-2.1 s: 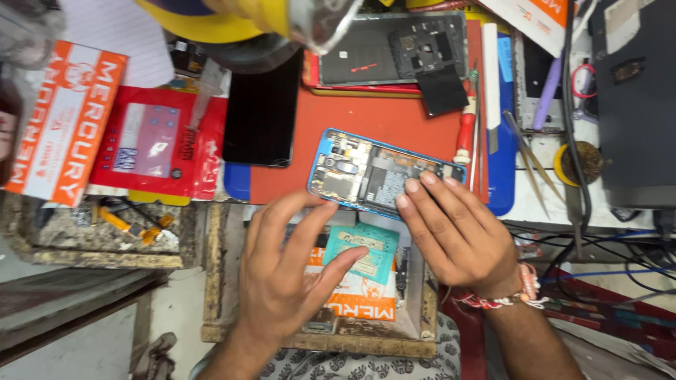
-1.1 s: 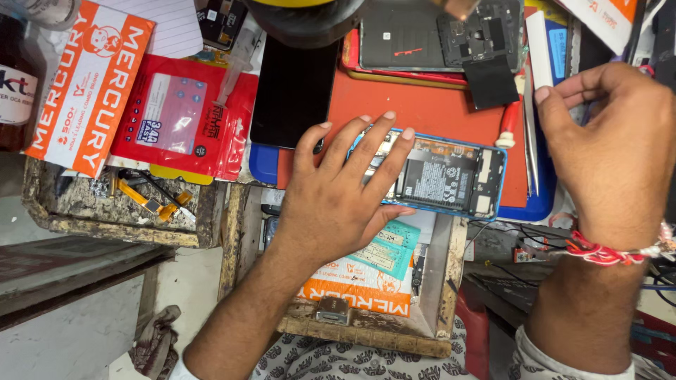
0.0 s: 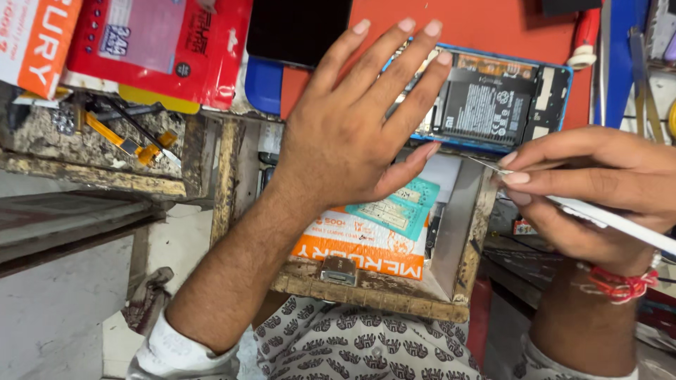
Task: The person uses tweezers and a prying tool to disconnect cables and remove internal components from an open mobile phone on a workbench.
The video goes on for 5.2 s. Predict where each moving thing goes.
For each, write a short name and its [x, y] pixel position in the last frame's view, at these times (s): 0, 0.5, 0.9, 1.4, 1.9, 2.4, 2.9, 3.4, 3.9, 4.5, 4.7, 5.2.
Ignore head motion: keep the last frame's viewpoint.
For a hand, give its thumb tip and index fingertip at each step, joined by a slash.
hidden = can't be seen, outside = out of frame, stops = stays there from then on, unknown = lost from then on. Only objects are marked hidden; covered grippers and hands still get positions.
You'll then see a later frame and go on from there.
white craft knife: [586, 213] [574, 195] [577, 189] [574, 196] [571, 174] [577, 167] [577, 165] [575, 185] [581, 190] [569, 182] [571, 193] [574, 193]
right hand: [515, 183]/[523, 168] [489, 167]/[495, 154] [491, 166]/[495, 153] [486, 171]/[489, 156] [497, 157]/[499, 144] [501, 153]/[505, 140] [499, 147]/[509, 141] [487, 165]/[492, 149] [483, 160]/[484, 148] [480, 161]/[483, 145] [477, 163]/[479, 150] [478, 161]/[479, 148]

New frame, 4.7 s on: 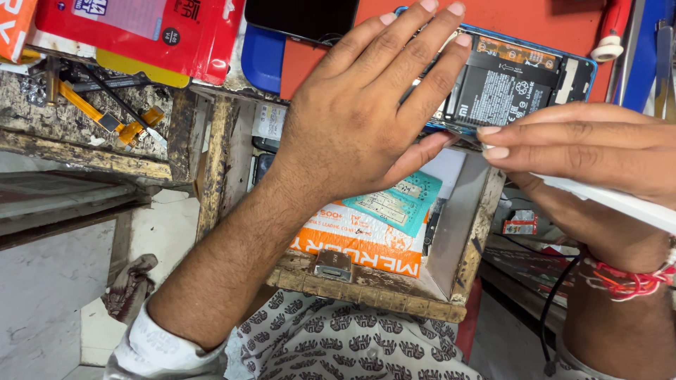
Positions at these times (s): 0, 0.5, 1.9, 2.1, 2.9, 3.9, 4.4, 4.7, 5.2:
white craft knife: [597, 194] [599, 194] [587, 198] [581, 196] [584, 193] [594, 185] [597, 182] [593, 187] [583, 204]
left hand: [443, 143]/[458, 37] [439, 142]/[458, 39] [444, 148]/[452, 43] stops

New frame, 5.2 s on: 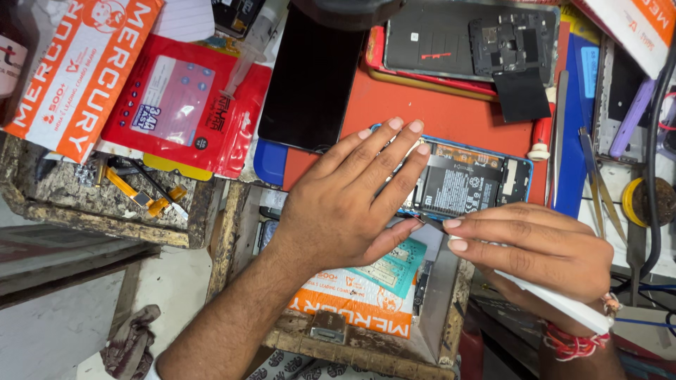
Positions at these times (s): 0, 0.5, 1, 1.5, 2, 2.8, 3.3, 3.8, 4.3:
white craft knife: [528, 287] [516, 298] [536, 282] [548, 268] [543, 282] [546, 269] [525, 296] [513, 305] [526, 290]
left hand: [422, 226]/[419, 150] [419, 225]/[418, 149] [411, 211]/[419, 147] stops
right hand: [454, 247]/[452, 234] [463, 274]/[448, 244] [464, 247]/[462, 232] [469, 242]/[468, 225] [462, 247]/[457, 230] [467, 243]/[462, 226] [462, 264]/[449, 241] [461, 270]/[446, 244] [453, 249]/[453, 236]

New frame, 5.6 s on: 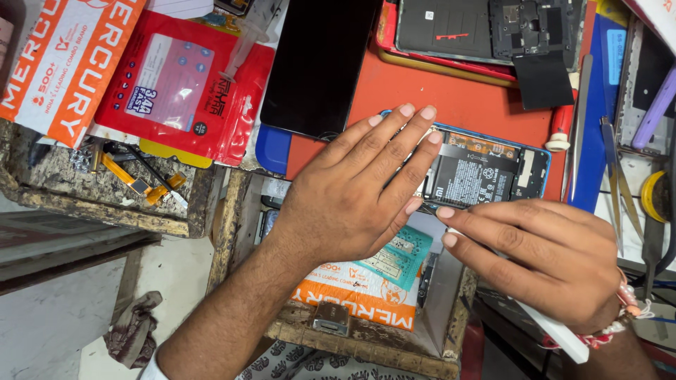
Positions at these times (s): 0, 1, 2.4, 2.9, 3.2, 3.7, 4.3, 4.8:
white craft knife: [523, 306] [505, 312] [517, 300] [648, 149] [597, 91] stops
silver tweezers: [579, 127] [579, 127] [579, 127] [579, 127] [579, 127] [578, 140] [643, 286] [550, 283]
right hand: [458, 253]/[453, 232] [439, 230]/[445, 223] [480, 253]/[488, 237] [652, 141]/[646, 104] [656, 114]/[656, 85] [580, 176]/[596, 181] [624, 294]/[633, 276] [459, 238]/[471, 226]

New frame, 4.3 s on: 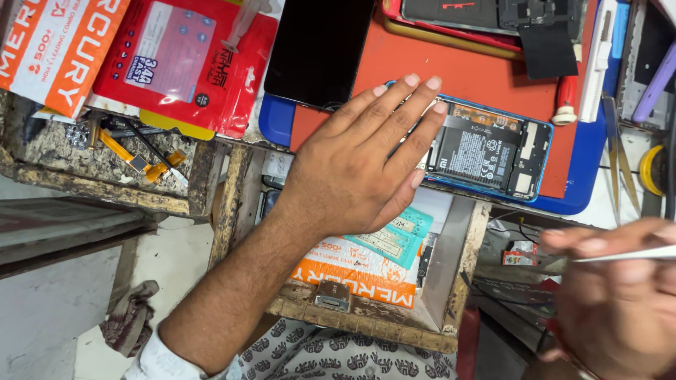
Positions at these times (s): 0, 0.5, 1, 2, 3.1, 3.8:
silver tweezers: [639, 254] [550, 245] [512, 222] [517, 217] [583, 121] [583, 121]
left hand: [414, 170]/[436, 106] [414, 169]/[434, 109] [411, 169]/[432, 108] [413, 167]/[433, 109] [424, 187]/[431, 89] [422, 187]/[429, 89]
right hand: [620, 263]/[629, 246] [460, 208]/[472, 194] [460, 204]/[473, 184] [466, 202]/[468, 179] [442, 191]/[447, 168] [429, 171]/[438, 175]

